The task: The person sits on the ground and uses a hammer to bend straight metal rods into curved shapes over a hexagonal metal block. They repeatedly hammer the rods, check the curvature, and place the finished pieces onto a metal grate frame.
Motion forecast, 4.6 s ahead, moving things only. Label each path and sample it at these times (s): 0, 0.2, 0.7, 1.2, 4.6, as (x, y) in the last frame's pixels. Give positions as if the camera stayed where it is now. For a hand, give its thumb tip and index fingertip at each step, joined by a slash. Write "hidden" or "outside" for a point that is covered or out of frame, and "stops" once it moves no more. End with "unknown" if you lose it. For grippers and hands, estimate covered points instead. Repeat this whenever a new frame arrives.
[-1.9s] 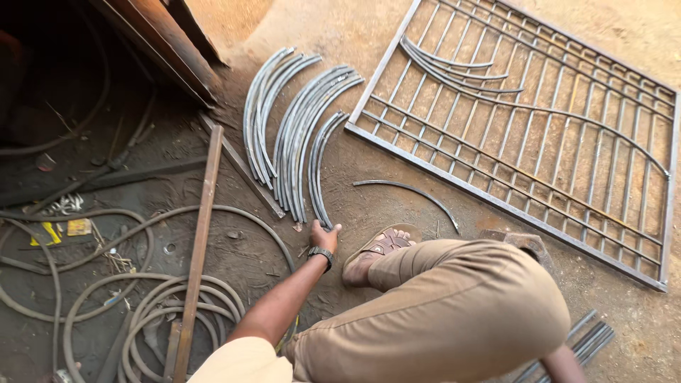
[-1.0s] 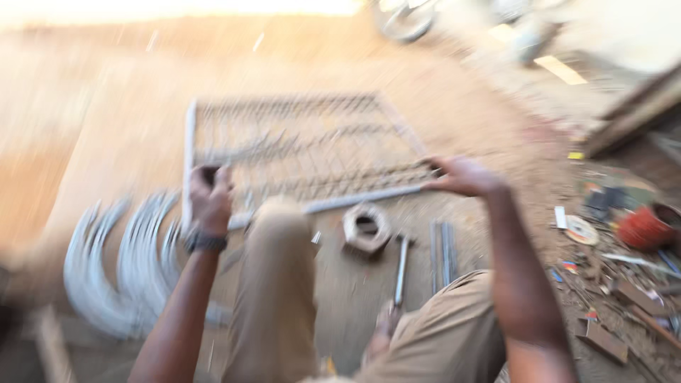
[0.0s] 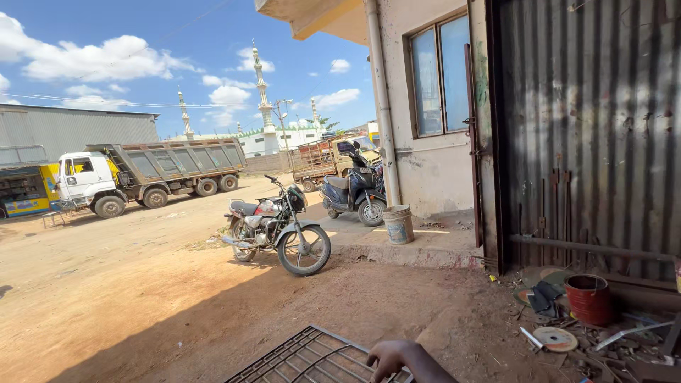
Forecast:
left hand: (214, 347)/(205, 345) outside outside outside unknown
right hand: (378, 382)/(371, 365) (363, 342)/(359, 324) (362, 363)/(356, 347) (359, 367)/(354, 350) outside

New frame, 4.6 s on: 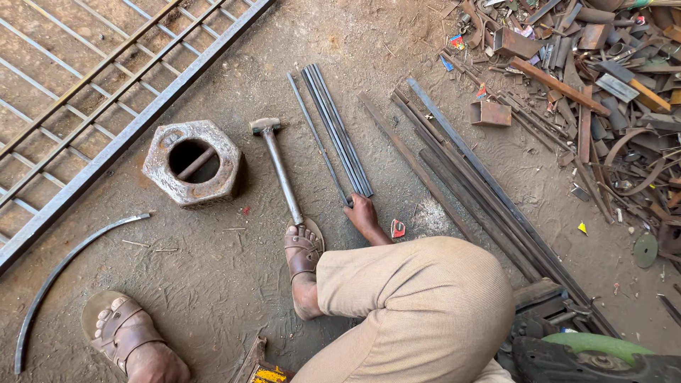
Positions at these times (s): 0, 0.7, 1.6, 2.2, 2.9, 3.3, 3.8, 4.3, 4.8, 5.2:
straight thin metal rod: (318, 139) (355, 120) (209, 217) (167, 243) (147, 233) (163, 217) (178, 177) (214, 156) stops
metal-handled hammer: (279, 167) (279, 167) (279, 167) (279, 167) (277, 171) (269, 191) (286, 175) (283, 197) (334, 199) (447, 293)
right hand: (346, 208)/(350, 199) (393, 141)/(384, 147) (254, 272)/(245, 268) (217, 292)/(219, 304) (271, 246)/(284, 234) (260, 259)/(265, 261) (273, 221)/(288, 220) (254, 271)/(268, 257) (264, 280)/(270, 274) outside/(288, 364)

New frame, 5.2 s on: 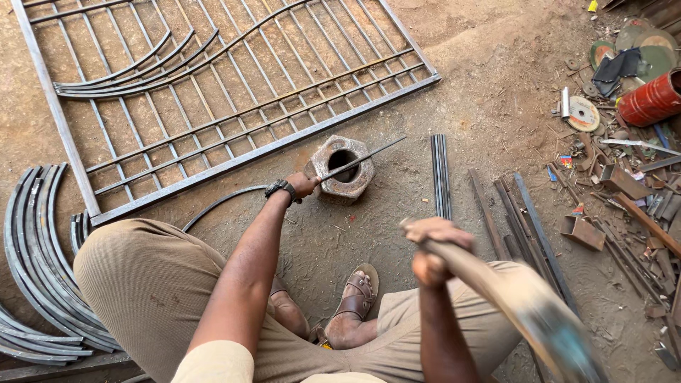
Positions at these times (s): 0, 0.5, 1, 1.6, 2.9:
straight thin metal rod: (359, 160) (349, 166) (356, 166) (352, 165) (338, 168)
metal-handled hammer: (505, 296) (374, 190) (401, 205) (496, 256) (540, 314)
left hand: (321, 178)/(309, 193) (323, 176)/(308, 185) (315, 177)/(299, 181) (308, 177)/(291, 179) (293, 175)/(271, 176)
right hand: (435, 258)/(438, 233) (367, 207)/(371, 208) (377, 215)/(383, 216) (412, 212)/(427, 186) (484, 294)/(479, 242)

